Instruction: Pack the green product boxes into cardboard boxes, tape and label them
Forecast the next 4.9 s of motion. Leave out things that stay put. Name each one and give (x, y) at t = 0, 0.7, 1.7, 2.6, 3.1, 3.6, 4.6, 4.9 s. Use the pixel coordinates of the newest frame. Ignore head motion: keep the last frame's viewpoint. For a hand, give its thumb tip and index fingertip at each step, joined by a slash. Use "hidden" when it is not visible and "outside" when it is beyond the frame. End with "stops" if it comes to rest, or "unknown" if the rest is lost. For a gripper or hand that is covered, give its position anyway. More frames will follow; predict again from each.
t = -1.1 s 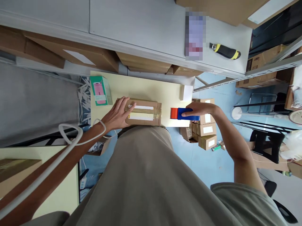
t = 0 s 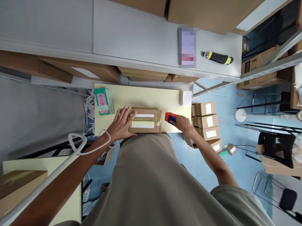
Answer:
small cardboard box: (145, 121) (137, 123) (137, 123) (139, 106) (141, 112) (139, 111) (143, 114) (143, 120)
orange and blue tape dispenser: (173, 119) (162, 77) (144, 41) stops
left hand: (139, 134)/(137, 112) (159, 107)/(154, 81) (123, 112)/(113, 102) (120, 120)/(121, 115) (122, 126)/(125, 121) (116, 109)/(120, 109) (121, 121)/(119, 123) (125, 133)/(122, 133)
right hand: (170, 121)/(175, 121) (162, 89)/(166, 83) (155, 101)/(164, 86) (161, 118)/(161, 111) (159, 121)/(158, 119) (160, 110)/(159, 107) (163, 112)/(169, 120) (162, 115)/(166, 121)

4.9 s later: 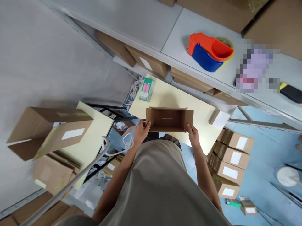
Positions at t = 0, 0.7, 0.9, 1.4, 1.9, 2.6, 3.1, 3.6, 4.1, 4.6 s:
small cardboard box: (168, 119) (115, 129) (89, 141) (64, 159) (68, 150) (55, 149) (56, 151) stops
crumpled paper wad: hidden hidden hidden hidden hidden hidden hidden outside (40, 148) (36, 159)
left hand: (149, 122)/(147, 121) (107, 137)/(107, 135) (83, 150)/(86, 148) (59, 174)/(66, 171) (66, 166)/(70, 162) (44, 158)/(28, 153) (45, 159)/(48, 153) (42, 159)/(48, 152) stops
right hand: (188, 124)/(188, 130) (127, 130)/(133, 127) (100, 139)/(106, 132) (74, 150)/(83, 143) (81, 142)/(88, 141) (37, 134)/(39, 127) (46, 131)/(49, 131) (15, 144)/(20, 142) (54, 143)/(61, 143) (57, 139)/(62, 139)

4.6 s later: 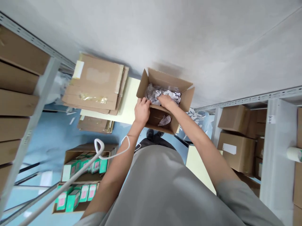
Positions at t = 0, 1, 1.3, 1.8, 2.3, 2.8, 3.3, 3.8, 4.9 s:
small cardboard box: (160, 120) (162, 121) (161, 121) (162, 119) (162, 119) (170, 136) (207, 184) (220, 207) (216, 201)
green product box: (214, 160) (214, 160) (214, 160) (214, 160) (214, 160) (214, 160) (214, 160) (214, 160) (227, 171)
crumpled paper wad: (165, 121) (165, 121) (165, 121) (165, 121) (165, 121) (174, 146) (214, 200) (230, 224) (227, 216)
white paper scrap: hidden (158, 115) (166, 114) (163, 92) (157, 96) stops
left hand: (147, 105)/(152, 105) (147, 106)/(152, 105) (147, 106)/(152, 104) (147, 105)/(152, 104) (146, 119)/(140, 111) (152, 132)/(151, 133) (200, 169)/(198, 168) (216, 189)/(213, 186) (220, 175)/(218, 168)
right hand: (161, 101)/(158, 100) (166, 122)/(164, 122) (171, 123)/(170, 123) (176, 107)/(176, 105) (175, 131)/(176, 132) (181, 151)/(180, 151) (204, 203)/(202, 203) outside/(209, 224) (216, 225)/(209, 220)

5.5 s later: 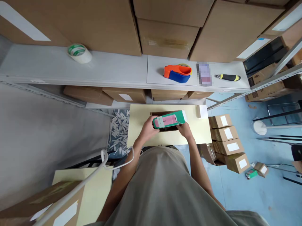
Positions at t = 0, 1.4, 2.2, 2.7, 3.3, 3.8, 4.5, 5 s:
small cardboard box: (166, 123) (169, 122) (124, 164) outside outside outside outside outside
green product box: (169, 119) (168, 121) (128, 160) outside (77, 224) stops
crumpled paper wad: (170, 125) (170, 125) (121, 186) outside (89, 222) (89, 222) hidden hidden
crumpled paper wad: hidden hidden hidden hidden hidden outside (85, 220) (85, 221)
left hand: (157, 130)/(158, 117) (154, 126)/(149, 117) (109, 182)/(109, 185) outside outside outside outside (51, 218)/(42, 213)
right hand: (175, 123)/(175, 121) (183, 123)/(183, 118) (142, 150)/(145, 149) (80, 212)/(90, 201) (69, 220)/(74, 211) (69, 216)/(75, 207) (76, 214)/(80, 207) (82, 206)/(82, 205)

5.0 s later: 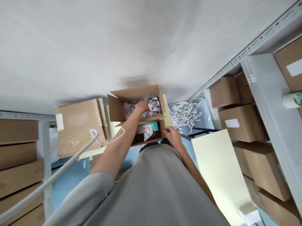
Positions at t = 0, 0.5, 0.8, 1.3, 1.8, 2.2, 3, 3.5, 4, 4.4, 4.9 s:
small cardboard box: (149, 132) (146, 132) (146, 133) (144, 134) (156, 140) (196, 156) (248, 191) (244, 184) (238, 182) (239, 182) (245, 184)
green product box: (148, 128) (148, 128) (148, 128) (148, 128) (159, 138) (191, 150) (242, 182) (242, 182) hidden hidden hidden
white paper scrap: hidden (146, 103) (142, 119) (135, 133) (147, 137) (185, 145) (237, 174) hidden hidden hidden hidden
crumpled paper wad: (148, 132) (148, 132) (148, 132) (148, 132) (157, 141) (188, 152) (239, 184) hidden hidden hidden hidden
left hand: (149, 110)/(149, 102) (142, 105)/(142, 102) (138, 123)/(137, 117) (127, 140)/(122, 134) (139, 139)/(140, 139) (179, 143)/(179, 143) (228, 174)/(231, 168) (228, 168)/(241, 159) (227, 167)/(227, 166) (229, 166)/(228, 166) outside
right hand: (165, 131)/(164, 130) (165, 132)/(165, 133) (163, 132)/(164, 133) (161, 133)/(163, 135) (175, 147)/(175, 151) (203, 168)/(202, 171) (241, 200)/(238, 193) (235, 190)/(249, 193) (233, 188)/(231, 184) (240, 185)/(237, 183) outside

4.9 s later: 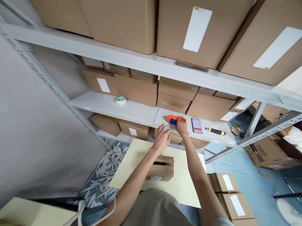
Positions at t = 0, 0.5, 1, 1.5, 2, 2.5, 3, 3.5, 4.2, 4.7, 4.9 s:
orange and blue tape dispenser: (175, 121) (163, 154) (156, 170) (155, 177) (154, 176) (163, 162) (161, 161) (160, 164) (161, 165) (172, 165) (187, 163)
left hand: (173, 134)/(171, 129) (157, 162)/(156, 161) (147, 164)/(149, 163) (147, 167)/(149, 170) (147, 168)/(148, 171) (135, 157)/(135, 161) (138, 161)/(137, 165) (144, 165)/(145, 168) (149, 158)/(148, 158) (148, 159)/(146, 160) (148, 159)/(146, 160)
right hand: (175, 124)/(177, 120) (161, 158)/(163, 157) (154, 176)/(155, 172) (155, 185)/(158, 179) (154, 182)/(160, 180) (162, 167)/(169, 165) (159, 165)/(166, 164) (157, 168)/(163, 166) (158, 169)/(166, 167) (170, 169)/(175, 168) (185, 168)/(191, 168)

